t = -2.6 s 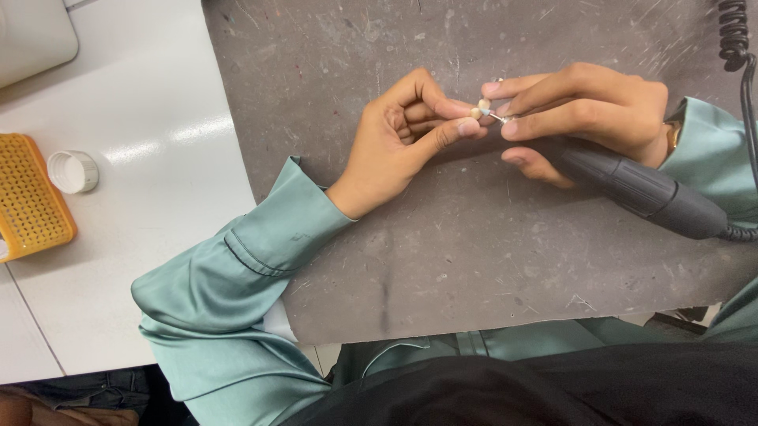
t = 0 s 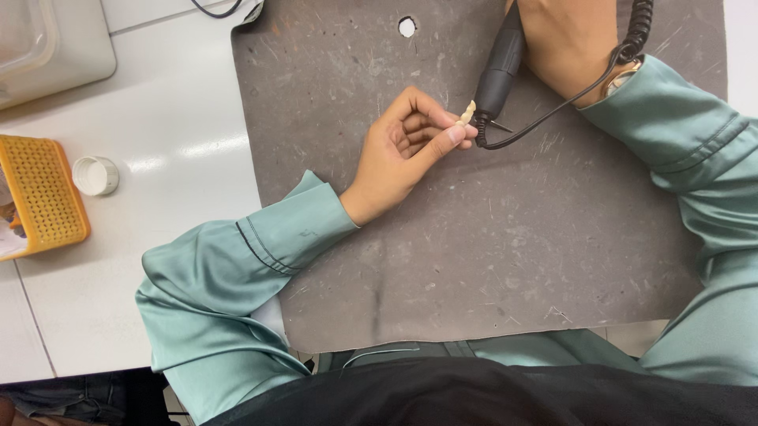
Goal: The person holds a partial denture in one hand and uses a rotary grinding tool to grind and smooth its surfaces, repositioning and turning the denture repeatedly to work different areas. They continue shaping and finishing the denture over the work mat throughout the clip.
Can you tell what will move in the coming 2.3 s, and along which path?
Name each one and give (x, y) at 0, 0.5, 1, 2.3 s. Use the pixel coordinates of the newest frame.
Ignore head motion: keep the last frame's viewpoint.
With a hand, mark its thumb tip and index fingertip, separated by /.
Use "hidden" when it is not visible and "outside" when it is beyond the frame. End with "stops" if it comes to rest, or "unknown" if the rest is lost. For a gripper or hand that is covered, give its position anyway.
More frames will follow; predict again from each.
dark gray corded rotary grinding tool: hidden hidden (562, 80) (580, 179)

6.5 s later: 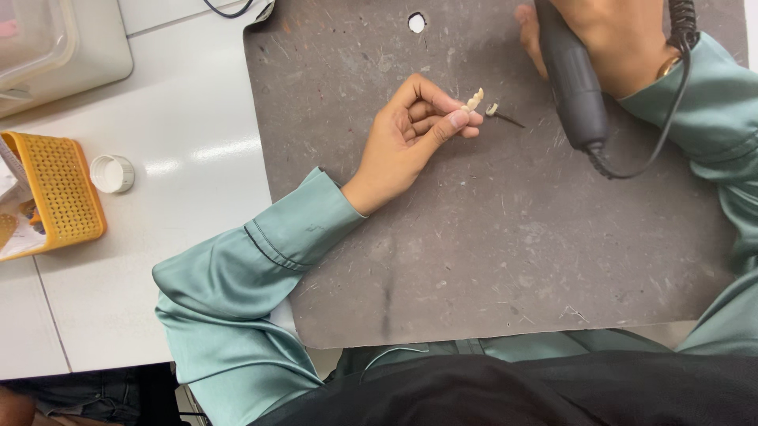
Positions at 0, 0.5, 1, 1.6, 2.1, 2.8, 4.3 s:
partial denture: (474, 101) (476, 104) (476, 111) (474, 121) (471, 131) (473, 129) (470, 122)
dark gray corded rotary grinding tool: hidden (612, 174) (622, 160) (605, 169) (592, 189) (592, 190) (578, 194)
left hand: (456, 119)/(451, 112) (458, 123)/(453, 116) (459, 133)/(460, 113) (456, 140)/(455, 127) (453, 147)/(445, 140) (458, 147)/(446, 141) (460, 146)/(446, 139)

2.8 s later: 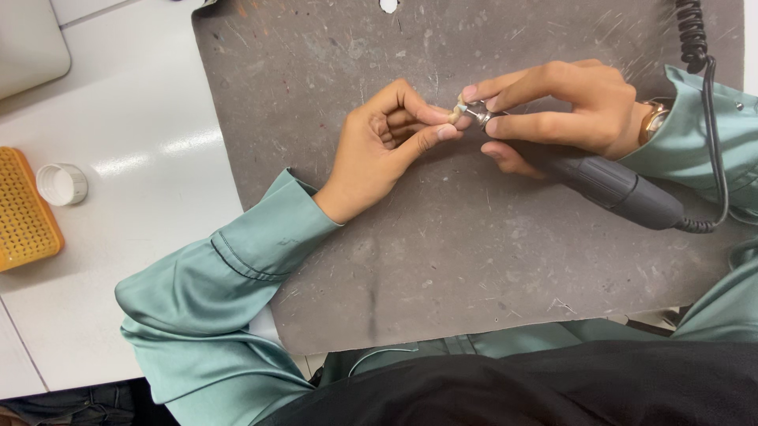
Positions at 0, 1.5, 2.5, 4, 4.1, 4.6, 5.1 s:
dark gray corded rotary grinding tool: (580, 173) (567, 177) (563, 190) (568, 169) (568, 171) (561, 177) (555, 174)
right hand: (485, 145)/(492, 131) (480, 153)/(485, 140) (476, 161)/(476, 151) (484, 149)/(482, 135) (484, 150)/(484, 135) (482, 155)/(479, 142) (478, 152)/(474, 137)

